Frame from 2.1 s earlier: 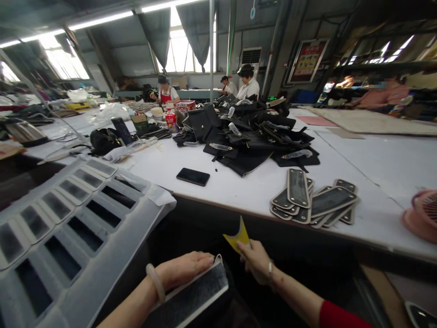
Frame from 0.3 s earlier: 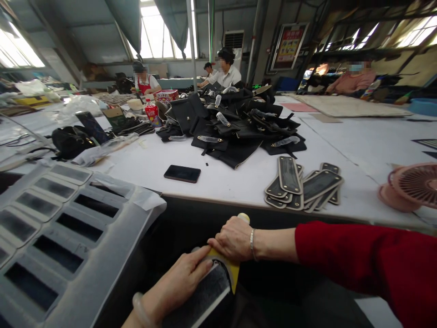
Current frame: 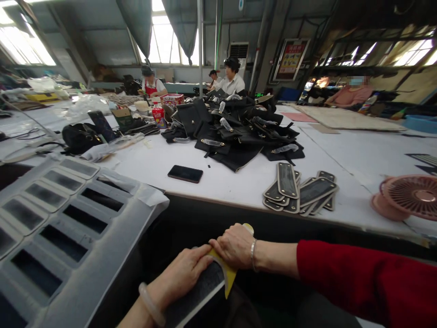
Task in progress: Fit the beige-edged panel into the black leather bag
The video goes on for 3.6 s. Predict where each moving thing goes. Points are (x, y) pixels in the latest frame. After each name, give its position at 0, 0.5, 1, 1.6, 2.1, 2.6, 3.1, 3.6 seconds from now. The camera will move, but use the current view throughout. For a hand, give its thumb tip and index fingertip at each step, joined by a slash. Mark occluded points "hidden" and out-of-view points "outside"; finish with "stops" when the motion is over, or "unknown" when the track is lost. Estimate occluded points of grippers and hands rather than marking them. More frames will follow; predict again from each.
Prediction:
yellow scraper tool: (229, 260) (238, 279) (226, 247) (195, 267) (138, 298) (121, 308) (118, 309) (126, 306)
beige-edged grey panel: (198, 293) (180, 309) (185, 301) (155, 327) (160, 324) (165, 321) outside outside
black leather bag: (212, 314) (197, 327) (196, 322) outside (171, 322) (177, 294) (157, 299) (159, 297)
left hand: (214, 257)/(218, 265) (212, 257)/(219, 256) (211, 259)/(217, 261) outside/(128, 314) unknown
right hand: (211, 241)/(226, 252) (220, 251)/(237, 272) (220, 226)/(212, 243) (175, 255)/(195, 260) (106, 303)/(136, 290) outside/(114, 307) outside/(103, 322) outside/(112, 319)

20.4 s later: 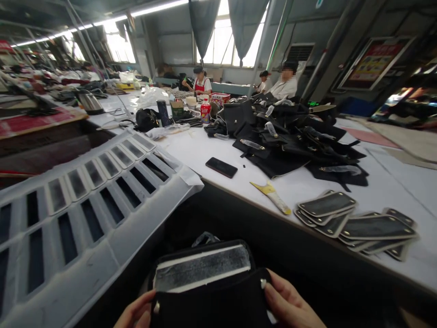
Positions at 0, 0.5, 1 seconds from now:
black studded base panel: hidden (209, 282) (204, 270)

